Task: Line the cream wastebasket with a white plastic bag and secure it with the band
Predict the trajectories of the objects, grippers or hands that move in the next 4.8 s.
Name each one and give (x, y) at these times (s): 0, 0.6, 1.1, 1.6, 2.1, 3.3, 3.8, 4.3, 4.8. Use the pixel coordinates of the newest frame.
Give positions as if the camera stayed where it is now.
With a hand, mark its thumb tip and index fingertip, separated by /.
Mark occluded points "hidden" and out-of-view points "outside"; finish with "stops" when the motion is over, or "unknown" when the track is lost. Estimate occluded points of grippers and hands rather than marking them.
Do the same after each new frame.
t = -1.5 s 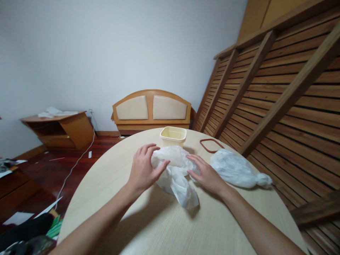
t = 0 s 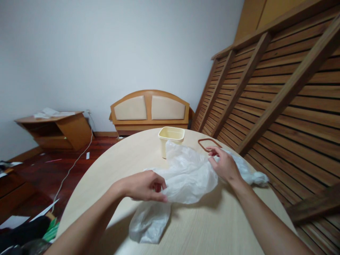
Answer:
white plastic bag: (178, 183) (175, 191) (174, 190) (175, 195) (172, 190) (170, 193) (170, 194) (173, 191) (185, 184)
left hand: (166, 199)/(164, 196) (162, 177)/(165, 180) (155, 156)/(159, 156) (175, 177)/(178, 174) (161, 158)/(163, 159) (169, 162)/(168, 164) (172, 165)/(169, 169) (173, 164)/(166, 168) (180, 204)/(175, 158)
right hand: (210, 157)/(206, 150) (193, 174)/(187, 165) (189, 172)/(194, 174) (185, 177)/(186, 175) (193, 167)/(184, 166) (182, 175)/(182, 166) (183, 173)/(184, 171) (188, 167)/(187, 167) (203, 158)/(196, 160)

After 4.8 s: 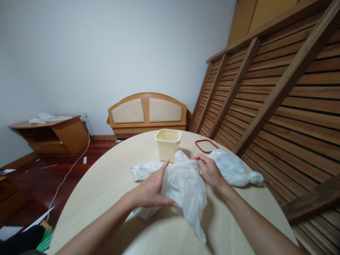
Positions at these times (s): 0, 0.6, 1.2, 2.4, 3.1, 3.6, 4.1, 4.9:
white plastic bag: (180, 186) (176, 187) (171, 176) (171, 176) (165, 133) (150, 128) (152, 137) (166, 156)
cream wastebasket: (168, 145) (168, 145) (168, 145) (168, 145) (168, 145) (168, 145) (161, 149) (173, 163)
left hand: (174, 207)/(170, 161) (165, 188)/(171, 169) (155, 184)/(161, 168) (145, 180)/(161, 168) (140, 135)/(139, 123) (143, 125)/(139, 113) (148, 129)/(151, 121) (169, 135)/(173, 133)
right hand: (197, 160)/(190, 162) (181, 196)/(174, 163) (205, 172)/(193, 163) (194, 179)/(183, 166) (191, 141)/(183, 136) (160, 138)/(163, 128) (168, 146)/(167, 147) (172, 160)/(168, 139)

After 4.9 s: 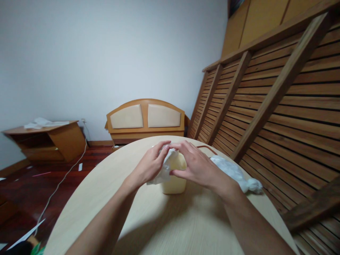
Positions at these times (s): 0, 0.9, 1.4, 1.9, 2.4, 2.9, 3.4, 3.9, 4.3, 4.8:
white plastic bag: (166, 166) (182, 158) (178, 159) (190, 152) (185, 151) (184, 154) (178, 156) (184, 158) (182, 161) (183, 160)
cream wastebasket: (174, 177) (177, 190) stops
left hand: (169, 146)/(172, 143) (165, 149)/(163, 150) (170, 147)/(164, 138) (168, 150)/(164, 144) (153, 139)/(149, 125) (155, 144)/(151, 132) (153, 143)/(152, 141) (156, 147)/(154, 144) (161, 152)/(159, 151) (152, 156)/(153, 158)
right hand: (172, 170)/(168, 150) (206, 145)/(197, 145) (185, 147)/(185, 147) (209, 130)/(209, 127) unknown

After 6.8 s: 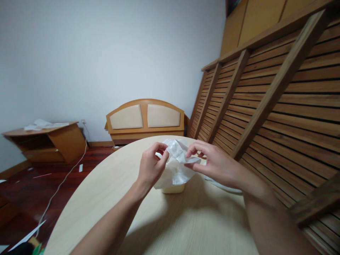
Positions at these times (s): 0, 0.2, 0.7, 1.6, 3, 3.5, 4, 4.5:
white plastic bag: (175, 165) (178, 160) (183, 160) (171, 169) (172, 176) (173, 172) (171, 178) (169, 179)
left hand: (168, 149)/(168, 151) (168, 148)/(167, 147) (162, 152)/(161, 146) (160, 154)/(157, 148) (164, 162)/(163, 159) (157, 166)/(158, 168) (164, 157)/(163, 155) (151, 154)/(152, 151)
right hand: (186, 164)/(188, 159) (192, 150)/(191, 151) (207, 144)/(205, 139) (182, 160)/(187, 157) (182, 174)/(179, 165) (188, 164)/(186, 165) (186, 162)/(191, 162) (183, 154)/(183, 151)

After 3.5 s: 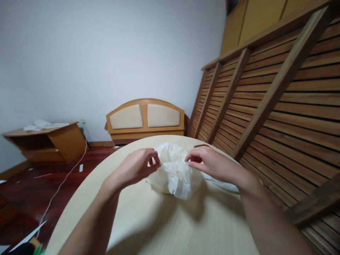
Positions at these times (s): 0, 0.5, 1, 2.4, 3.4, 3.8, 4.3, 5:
white plastic bag: (174, 172) (172, 178) (169, 179) (186, 200) (183, 203) stops
cream wastebasket: (170, 184) (170, 184) (170, 184) (180, 185) (178, 187) (179, 183) stops
left hand: (157, 166)/(158, 168) (164, 157)/(163, 155) (150, 154)/(152, 151) (170, 166)/(172, 166) (175, 162)/(173, 157) (171, 162)/(173, 163) (173, 164)/(174, 165) (173, 161)/(173, 167)
right hand: (189, 163)/(187, 165) (186, 162)/(192, 162) (184, 154)/(183, 151) (181, 163)/(179, 163) (188, 159)/(189, 161) (187, 154)/(183, 154) (192, 163)/(194, 167) (192, 162)/(189, 155)

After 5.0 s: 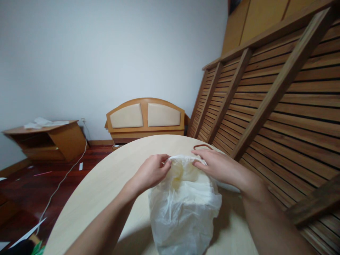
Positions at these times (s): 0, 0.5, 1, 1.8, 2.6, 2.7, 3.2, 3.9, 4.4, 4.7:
white plastic bag: (183, 203) (184, 203) (182, 204) (182, 198) (183, 193) (182, 193) (178, 202) (177, 193) (177, 194) (176, 190)
cream wastebasket: (180, 184) (180, 184) (177, 186) (178, 181) (179, 177) (179, 177) (173, 184) (171, 177) (172, 175) (172, 172)
left hand: (173, 161)/(173, 167) (170, 166)/(175, 159) (170, 162)/(175, 161) (167, 162)/(171, 161) (167, 162)/(169, 163) (167, 163)/(169, 164) (177, 163)/(179, 150) (162, 155)/(164, 154) (162, 154)/(166, 151) (161, 152)/(164, 148)
right hand: (192, 163)/(189, 155) (190, 162)/(192, 171) (187, 160)/(182, 153) (192, 152)/(190, 156) (189, 153)/(185, 150) (189, 154)/(184, 150) (179, 159)/(174, 156) (189, 159)/(186, 157) (188, 159)/(188, 161) (183, 156)/(179, 154)

